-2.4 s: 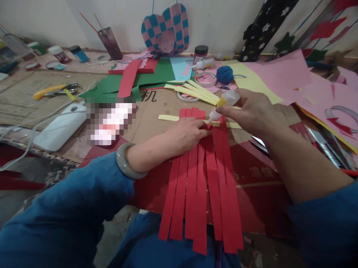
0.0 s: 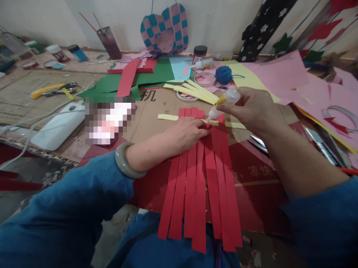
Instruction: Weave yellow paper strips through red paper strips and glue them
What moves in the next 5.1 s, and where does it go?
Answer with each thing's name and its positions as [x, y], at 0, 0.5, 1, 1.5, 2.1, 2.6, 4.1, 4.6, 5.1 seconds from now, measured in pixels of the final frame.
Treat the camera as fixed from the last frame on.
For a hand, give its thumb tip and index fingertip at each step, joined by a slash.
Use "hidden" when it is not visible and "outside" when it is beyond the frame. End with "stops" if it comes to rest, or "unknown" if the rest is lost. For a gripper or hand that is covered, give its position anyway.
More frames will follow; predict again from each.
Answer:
right hand: [216, 106]/[221, 106] [215, 106]/[219, 105] [217, 106]/[223, 106] [218, 105]/[225, 107] [217, 104]/[226, 107] [220, 100]/[227, 100] [221, 100]/[229, 99] [221, 102]/[230, 102] [216, 106]/[226, 106]

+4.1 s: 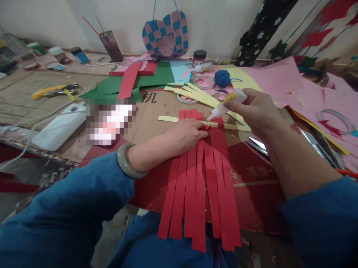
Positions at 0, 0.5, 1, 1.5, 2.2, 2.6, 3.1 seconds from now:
small white glue bottle with yellow label: [229, 102] [229, 102] [225, 106] [230, 103] [243, 93] [254, 77] [261, 75]
left hand: [200, 135]/[206, 137] [201, 136]/[207, 137] [200, 135]/[205, 137] [201, 136]/[206, 137] [200, 136]/[206, 136] [200, 132]/[211, 127] [200, 127]/[208, 122]
right hand: [220, 102]/[227, 102] [220, 104]/[228, 105] [215, 108]/[225, 109] [220, 105]/[228, 104] [238, 88]/[245, 90] [245, 88]/[253, 78] [244, 94]/[254, 82]

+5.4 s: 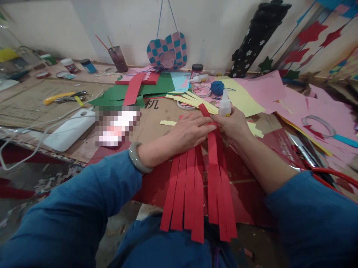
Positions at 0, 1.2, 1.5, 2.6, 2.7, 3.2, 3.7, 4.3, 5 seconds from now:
left hand: [205, 133]/[214, 128] [200, 135]/[203, 137] [201, 136]/[201, 139] [199, 140]/[200, 142] [200, 140]/[201, 141] [197, 139]/[204, 140] [198, 138]/[205, 138] [199, 138]/[206, 139] [191, 125]/[199, 127]

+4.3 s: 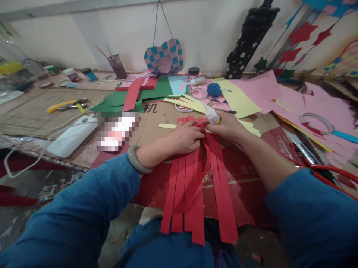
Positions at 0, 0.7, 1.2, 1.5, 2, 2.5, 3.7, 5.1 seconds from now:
small white glue bottle with yellow label: [212, 115] [212, 116] [213, 115] [216, 107] [200, 112] [199, 112] [234, 122] [231, 155]
left hand: [197, 140]/[205, 141] [189, 127]/[197, 129] [189, 130]/[190, 134] [189, 131]/[191, 137] [189, 137]/[188, 139] [188, 136]/[188, 139] [192, 140]/[190, 140] [194, 140]/[192, 138]
right hand: [207, 127]/[207, 122] [208, 129]/[206, 124] [207, 126]/[207, 121] [206, 119]/[207, 114] [200, 122]/[199, 117] [199, 120]/[198, 116] [217, 134]/[220, 129] [210, 171]/[214, 163]

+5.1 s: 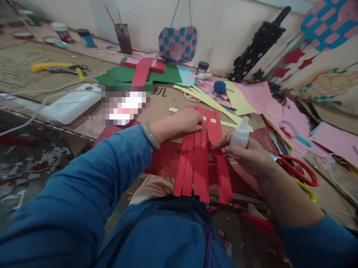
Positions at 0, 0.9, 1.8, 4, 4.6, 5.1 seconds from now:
small white glue bottle with yellow label: [241, 137] [224, 113] [214, 112] [227, 130] [223, 132] [223, 132]
left hand: [201, 127]/[198, 125] [197, 119]/[198, 119] [195, 114]/[196, 115] [197, 131]/[198, 136] [198, 134]/[200, 137] [196, 134]/[200, 137]
right hand: [221, 149]/[223, 144] [213, 121]/[211, 116] [206, 120]/[205, 115] [222, 139]/[222, 135] [220, 141]/[218, 137] [220, 140]/[216, 136]

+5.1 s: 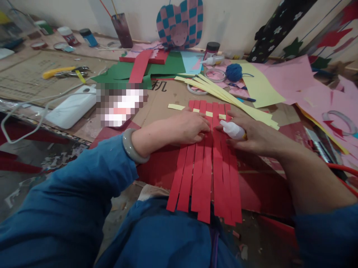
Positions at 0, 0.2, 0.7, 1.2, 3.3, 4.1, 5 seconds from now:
small white glue bottle with yellow label: [234, 131] [234, 131] [234, 122] [222, 121] [230, 122] [233, 119] [213, 125]
left hand: [199, 134]/[205, 138] [199, 133]/[206, 137] [197, 120]/[201, 124] [194, 123]/[199, 127] [198, 129]/[206, 133] [189, 116]/[197, 121] [189, 120]/[194, 125]
right hand: [230, 142]/[225, 137] [229, 141]/[223, 135] [223, 132]/[222, 126] [216, 132]/[213, 124] [222, 134]/[217, 126] [221, 128]/[220, 123] [207, 134]/[204, 127]

